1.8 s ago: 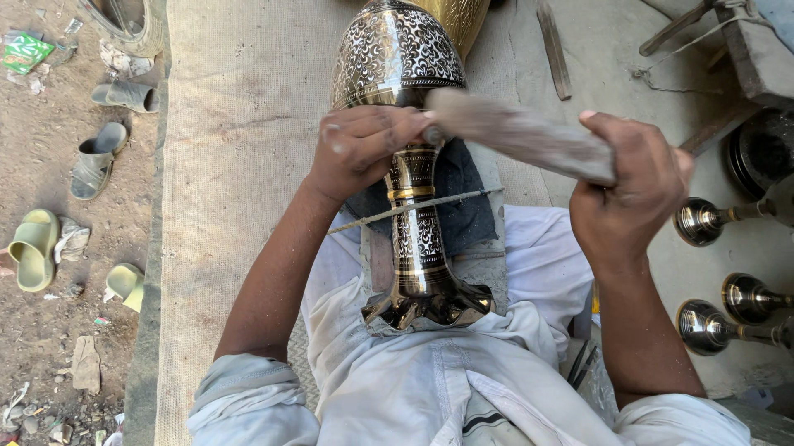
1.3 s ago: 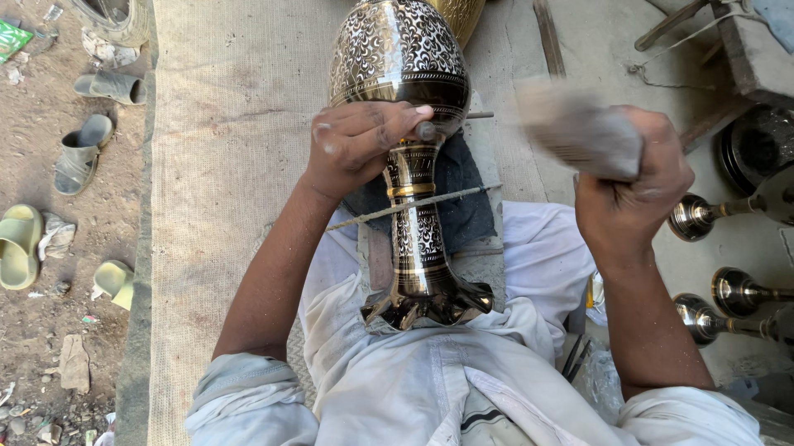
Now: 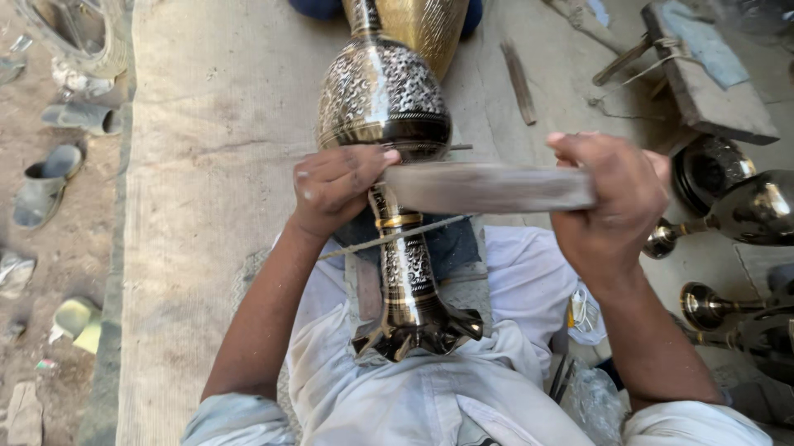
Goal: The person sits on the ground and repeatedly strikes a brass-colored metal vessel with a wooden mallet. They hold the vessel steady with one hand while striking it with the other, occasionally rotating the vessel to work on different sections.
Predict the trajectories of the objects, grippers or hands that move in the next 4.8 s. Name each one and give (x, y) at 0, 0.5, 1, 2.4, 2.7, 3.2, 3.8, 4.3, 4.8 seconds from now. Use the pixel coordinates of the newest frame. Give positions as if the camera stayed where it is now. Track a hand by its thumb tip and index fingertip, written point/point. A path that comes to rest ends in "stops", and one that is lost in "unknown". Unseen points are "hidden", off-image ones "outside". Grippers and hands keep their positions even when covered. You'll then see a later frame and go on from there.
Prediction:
wooden mallet stick: (509, 190) (545, 154) (487, 169) (476, 169) (477, 190) (555, 177) (534, 176) (543, 178) (600, 185)
small metal chisel: hidden (386, 169) hidden hidden hidden (322, 113) (521, 148) (513, 156) (502, 154)
black engraved brass vase: (392, 161) (389, 171) (383, 166) (384, 159) (393, 146) (415, 154) (438, 157) stops
left hand: (378, 167)/(396, 155) (383, 167)/(388, 152) (374, 168)/(377, 155) (361, 166)/(359, 160) (358, 167)/(362, 159) (355, 139)/(327, 93) (482, 172)/(528, 140) (468, 162)/(515, 149) (459, 162)/(511, 149)
right hand: (565, 175)/(554, 148) (575, 160)/(551, 139) (574, 155)/(535, 134) (534, 135)/(516, 123) (513, 151)/(521, 128) (524, 225)/(540, 203) (521, 229)/(544, 205) (541, 220)/(560, 201) (564, 217)/(585, 201)

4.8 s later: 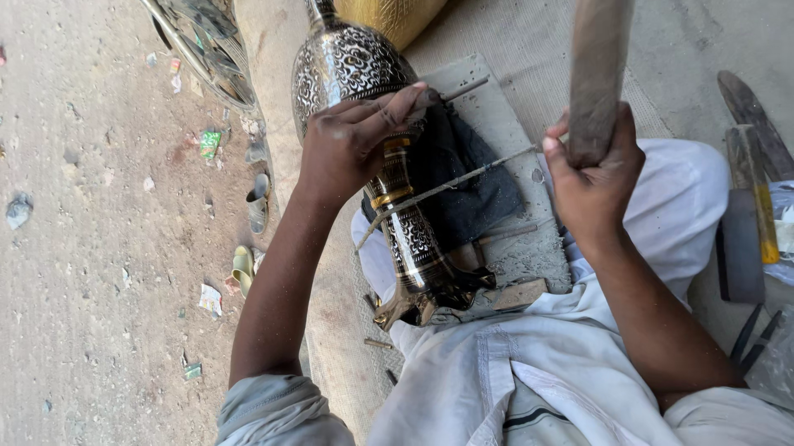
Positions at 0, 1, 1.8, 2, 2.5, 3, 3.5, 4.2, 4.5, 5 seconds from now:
wooden mallet stick: (598, 74) (533, 100) (594, 87) (577, 89) (489, 121) (552, 63) (441, 124) (479, 51) (404, 135) (429, 67)
small metal chisel: (426, 98) (418, 97) (405, 95) (403, 104) (386, 124) (378, 110) (364, 116) (345, 125) (339, 127) (328, 128)
black engraved brass vase: (376, 130) (369, 134) (366, 139) (365, 139) (363, 139) (355, 141) (345, 136) (339, 130) (335, 132) (325, 136)
left hand: (388, 125)/(419, 93) (375, 126)/(406, 96) (367, 124)/(395, 95) (367, 125)/(391, 98) (353, 126)/(369, 109) (348, 128)/(363, 101) (335, 136)/(332, 107) (326, 143)/(328, 113) (324, 138)/(327, 123) (313, 142)/(307, 118)
right hand: (558, 137)/(572, 109) (536, 144)/(545, 119) (535, 132)/(554, 99) (535, 137)/(538, 111) (532, 136)/(529, 115) (518, 120)/(525, 91) (513, 124)/(503, 101) (481, 108)/(468, 75) (463, 112)/(449, 94) (446, 118)/(431, 90)

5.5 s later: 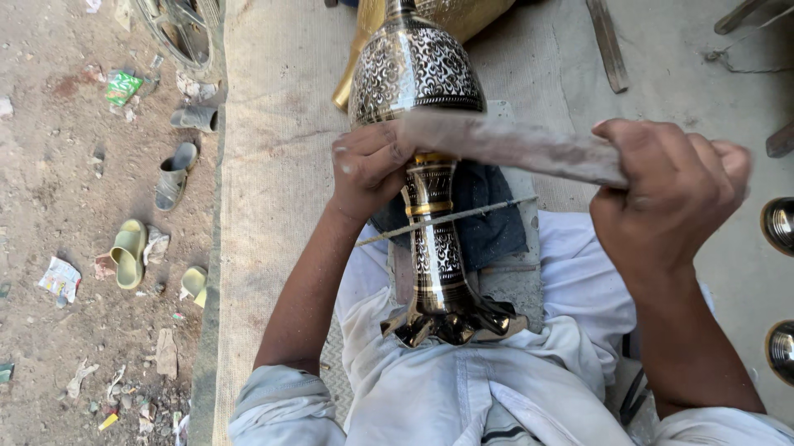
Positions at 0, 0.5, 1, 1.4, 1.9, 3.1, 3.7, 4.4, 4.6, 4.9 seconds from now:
wooden mallet stick: (533, 149) (523, 136) (546, 135) (530, 124) (520, 168) (609, 50) (521, 110) (587, 104) (578, 102) (516, 129)
black engraved brass vase: (422, 139) (419, 136) (422, 133) (419, 132) (428, 130) (398, 133) (389, 127) stops
left hand: (419, 141)/(435, 125) (408, 130)/(430, 107) (398, 136)/(407, 119) (391, 140)/(408, 132) (392, 145)/(399, 138) (396, 130)/(416, 103) (402, 138)/(413, 128) (396, 141)/(416, 110) stops
right hand: (624, 165)/(613, 138) (589, 138)/(595, 109) (614, 142)/(601, 108) (583, 129)/(577, 108) (587, 149)/(583, 121) (565, 134)/(577, 83) (573, 141)/(558, 89) (562, 150)/(564, 119) (568, 151)/(574, 119) (575, 153)/(573, 116)

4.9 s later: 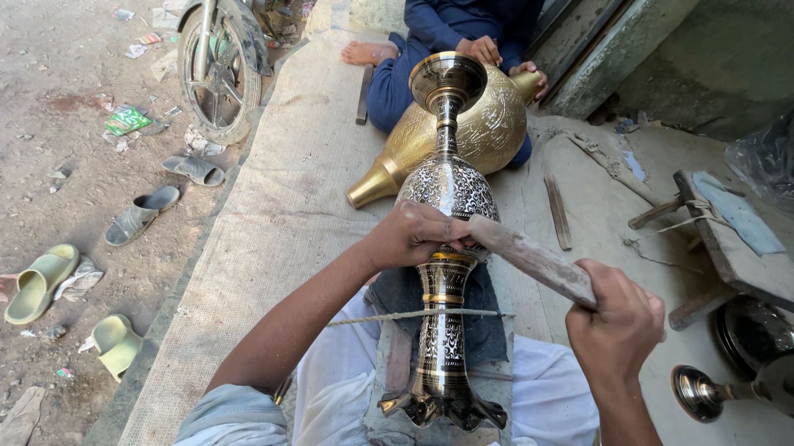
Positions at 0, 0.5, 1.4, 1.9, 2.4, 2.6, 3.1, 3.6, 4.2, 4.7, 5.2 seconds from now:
wooden mallet stick: (540, 264) (550, 239) (549, 266) (589, 267) (550, 269) (551, 269) (591, 267) (612, 260) (561, 281) (613, 298) (599, 288)
small metal chisel: (483, 236) (491, 234) (493, 238) (494, 240) (496, 237) (497, 235) (499, 232) (514, 240) stops
black engraved brass vase: (445, 235) (447, 236) (444, 234) (443, 232) (441, 235) (442, 235) (446, 235) (455, 237) (458, 238) stops
left hand: (445, 245)/(482, 228) (460, 248)/(493, 225) (463, 252)/(487, 233) (450, 248)/(486, 234) (459, 251)/(492, 234) (464, 254)/(494, 231) (462, 246)/(499, 223) (469, 255)/(516, 232) stops
right hand: (580, 291)/(584, 265) (579, 290)/(583, 261) (584, 294)/(592, 265) (580, 299)/(590, 269) (580, 300)/(589, 275) (584, 301)/(594, 278) (587, 293)/(604, 278) (579, 291)/(601, 263) (586, 302)/(597, 281) (577, 302)/(591, 283) (577, 301)/(594, 287)

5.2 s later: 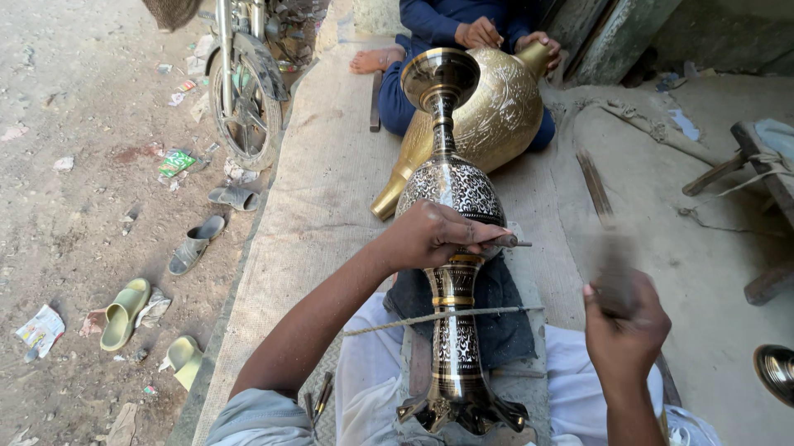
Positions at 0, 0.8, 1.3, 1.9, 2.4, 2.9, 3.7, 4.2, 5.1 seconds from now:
wooden mallet stick: (614, 273) (568, 250) (565, 275) (604, 289) (564, 279) (623, 277) (588, 281) (622, 288) (581, 287)
small metal chisel: (506, 240) (517, 242) (502, 251) (514, 248) (502, 250) (519, 236) (519, 248) stops
black engraved brass vase: (450, 238) (455, 238) (463, 237) (461, 239) (464, 238) (469, 240) (472, 241) stops
left hand: (468, 253)/(504, 231) (474, 249)/(516, 231) (479, 248)/(521, 236) (475, 249)/(516, 238) (476, 248)/(517, 239) (483, 247)/(524, 229) (476, 247)/(524, 236) stops
right hand: (592, 289)/(608, 272) (600, 296)/(613, 261) (598, 295)/(606, 274) (594, 299)/(611, 281) (593, 302)/(604, 281) (595, 292)/(619, 275) (598, 307)/(610, 279) (586, 310)/(603, 290) (584, 318)/(603, 289)

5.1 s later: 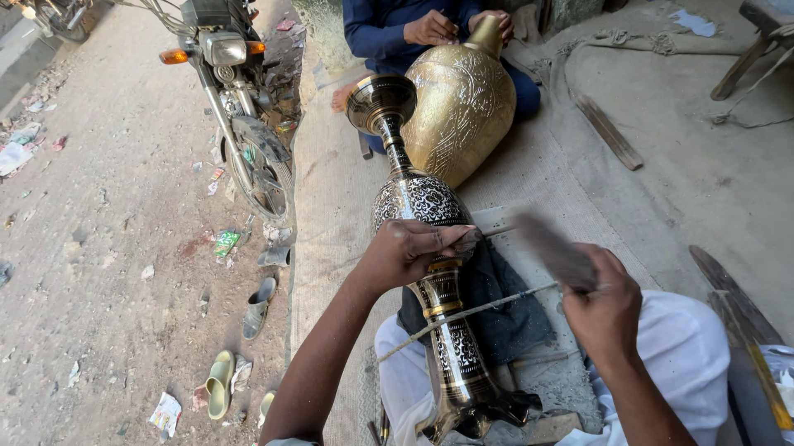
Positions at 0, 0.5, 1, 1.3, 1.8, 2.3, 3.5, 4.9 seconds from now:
wooden mallet stick: (555, 253) (537, 239) (601, 247) (539, 260) (545, 260) (590, 255) (553, 251) (575, 258)
small metal chisel: (470, 237) (476, 231) (489, 239) (489, 238) (490, 237) (491, 236) stops
black engraved brass vase: (423, 248) (428, 247) (436, 245) (436, 245) (434, 244) (435, 244) (443, 242) (448, 245)
left hand: (431, 249)/(467, 227) (443, 248)/(477, 223) (452, 253)/(490, 229) (453, 252)/(488, 231) (454, 252)/(489, 230) (447, 247)/(491, 228) (472, 250)/(497, 225) (462, 250)/(499, 231)
right hand: (569, 283)/(575, 248) (575, 276)/(579, 244) (570, 269)/(583, 249) (573, 278)/(580, 255) (568, 277)/(576, 256) (567, 279)/(578, 257) (580, 274)/(591, 246) (570, 284)/(583, 262)

